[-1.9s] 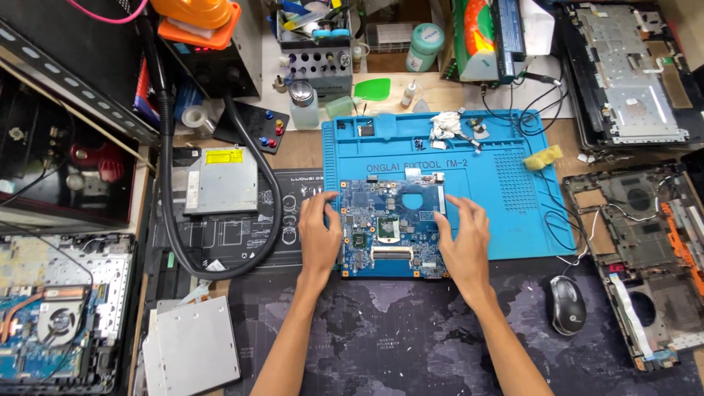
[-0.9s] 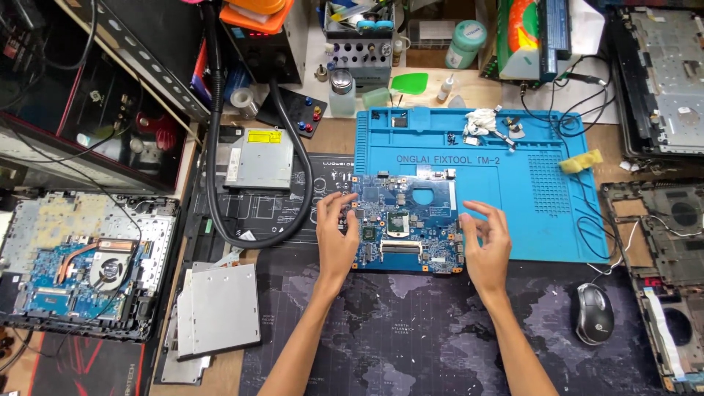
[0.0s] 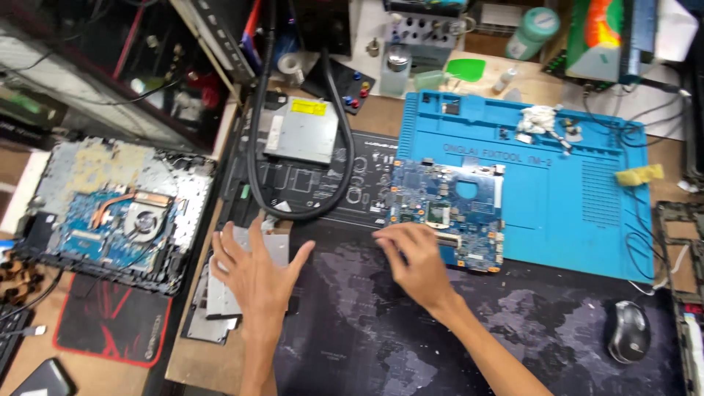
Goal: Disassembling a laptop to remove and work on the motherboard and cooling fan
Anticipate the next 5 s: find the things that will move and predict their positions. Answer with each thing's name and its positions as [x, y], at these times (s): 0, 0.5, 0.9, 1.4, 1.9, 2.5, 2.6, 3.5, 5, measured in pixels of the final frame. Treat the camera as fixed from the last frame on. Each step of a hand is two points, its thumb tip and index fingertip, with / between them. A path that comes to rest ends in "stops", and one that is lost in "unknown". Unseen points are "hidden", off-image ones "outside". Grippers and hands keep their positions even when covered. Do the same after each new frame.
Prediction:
plain silver optical drive: [244, 275] [242, 275] [216, 282] [223, 277] [238, 262] stops
black cooling fan with copper heatsink: hidden hidden [252, 267] [274, 275] [398, 272] [436, 256] [442, 238] [472, 196] [464, 196]
left hand: [309, 244]/[257, 222] [279, 267]/[233, 232] [228, 263]/[201, 229] [239, 261]/[209, 227] [282, 250]/[241, 210] [370, 217]/[372, 211] [375, 217]/[377, 216] [409, 213]/[402, 217] [405, 193]/[410, 185]
right hand: [381, 242]/[375, 237] [296, 243]/[288, 237] [259, 261]/[272, 244] [274, 267]/[281, 242] [390, 257]/[371, 237] [444, 240]/[432, 207] [459, 243]/[468, 195] [483, 217]/[493, 172] [481, 204]/[495, 169]

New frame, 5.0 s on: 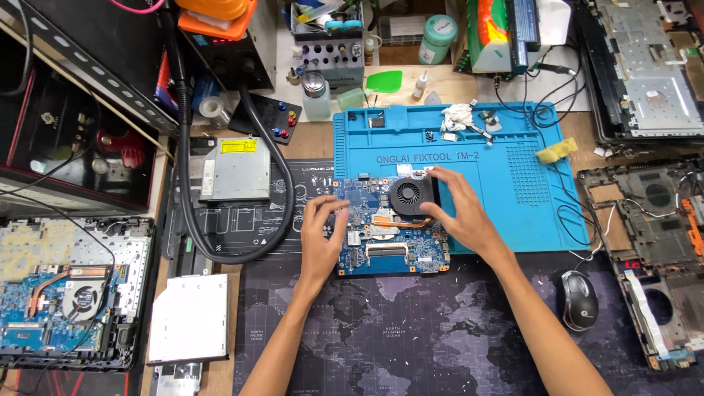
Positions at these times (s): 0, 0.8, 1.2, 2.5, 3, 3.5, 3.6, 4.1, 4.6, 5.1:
dark-handled precision screwdriver: hidden [303, 69] [440, 105] [466, 173] [464, 174] [467, 172] [467, 172] [458, 174] [405, 190] [400, 195]
left hand: [345, 212]/[349, 204] [326, 176]/[338, 174] [330, 177]/[339, 174] [377, 120]/[376, 118] [375, 120]/[375, 126] [374, 116]/[373, 120] [364, 129]/[362, 131] [327, 201]/[325, 187] [325, 204]/[328, 198] [322, 201]/[327, 197]
right hand: [419, 208]/[426, 171] [319, 105]/[290, 70] [428, 109]/[446, 75] [488, 153]/[487, 148] [488, 153]/[487, 150] [490, 153]/[488, 149] [490, 152]/[489, 148] [480, 160]/[486, 154] [422, 190]/[438, 178] [401, 196]/[419, 188]

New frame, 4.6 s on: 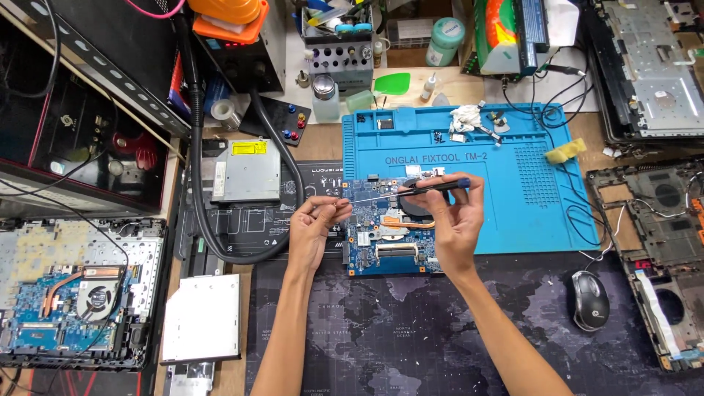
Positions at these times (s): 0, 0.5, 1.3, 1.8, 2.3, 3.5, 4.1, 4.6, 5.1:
dark-handled precision screwdriver: [415, 191] [410, 196] [434, 185] [418, 182] [414, 184] [396, 191] [398, 191] [395, 192] [403, 196]
left hand: [334, 205]/[337, 199] [331, 202]/[336, 199] [379, 236]/[376, 226] stops
right hand: [432, 191]/[448, 179] [411, 197]/[429, 190] [443, 184]/[476, 163] [425, 180]/[445, 155] [419, 183]/[435, 159] [400, 183]/[404, 173] [398, 180]/[405, 168] [405, 184]/[410, 177] [405, 193]/[424, 183]

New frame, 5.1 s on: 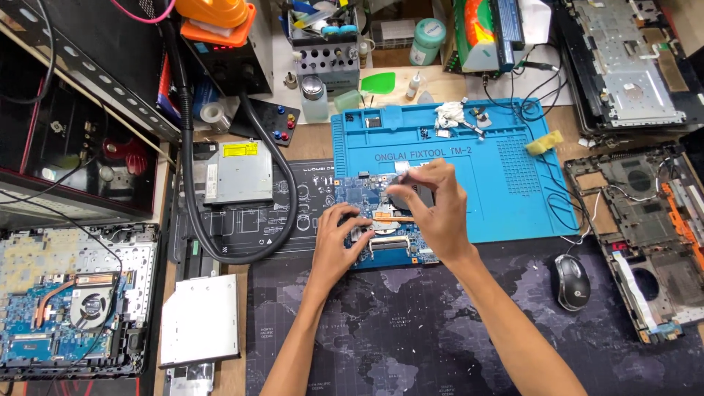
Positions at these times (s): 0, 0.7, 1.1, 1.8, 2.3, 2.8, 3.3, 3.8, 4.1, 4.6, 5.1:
dark-handled precision screwdriver: [394, 189] [394, 182] [429, 200] [428, 208] [420, 217] [423, 214] [419, 212] [413, 210] [416, 209] [415, 211] [416, 217]
right hand: [395, 186]/[414, 175] [385, 186]/[400, 164] [431, 205]/[455, 185] [431, 214]/[447, 197] [420, 223]/[427, 211] [424, 213]/[434, 202] [421, 214]/[438, 205] [417, 210]/[421, 203] [428, 209]/[436, 202] [419, 212]/[427, 204] [423, 221]/[440, 214]

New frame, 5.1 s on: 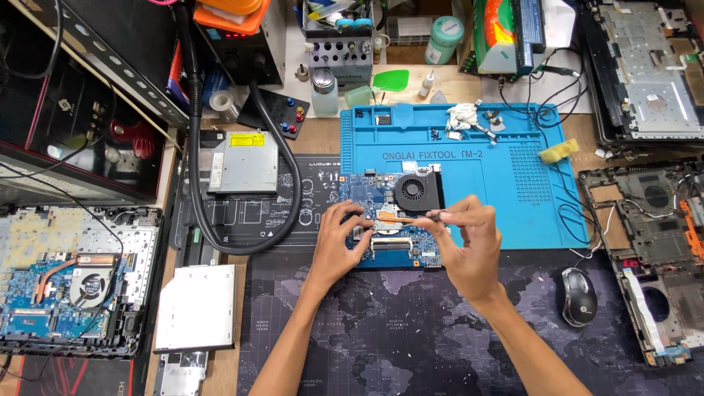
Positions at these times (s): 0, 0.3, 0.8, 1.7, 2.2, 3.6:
dark-handled precision screwdriver: [421, 219] [425, 218] [419, 215] [413, 207] [395, 217] [373, 218]
right hand: [428, 223]/[447, 217] [433, 222]/[452, 217] [429, 215]/[437, 208] [417, 205]/[427, 190] [403, 219]/[417, 207] [375, 221]/[376, 214]

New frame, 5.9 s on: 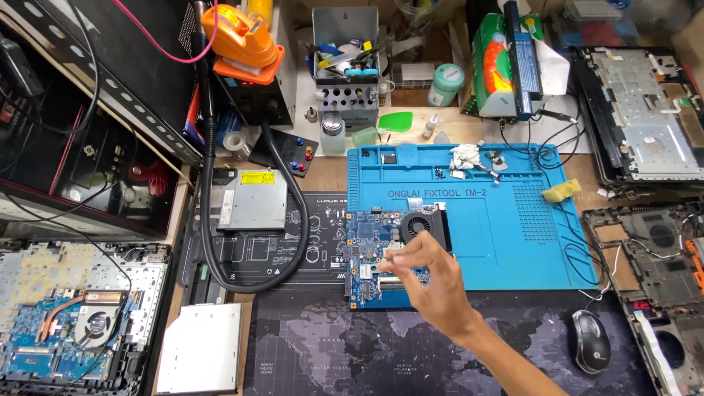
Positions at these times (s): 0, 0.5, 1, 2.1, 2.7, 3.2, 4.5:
dark-handled precision screwdriver: [386, 264] [392, 253] [392, 253] [389, 256] [393, 249] [468, 250] hidden
right hand: [390, 270]/[398, 260] [394, 263]/[395, 252] [392, 256]/[408, 252] [394, 259]/[396, 256] [400, 246]/[408, 229] [469, 226]/[485, 195] [325, 109]/[320, 108]

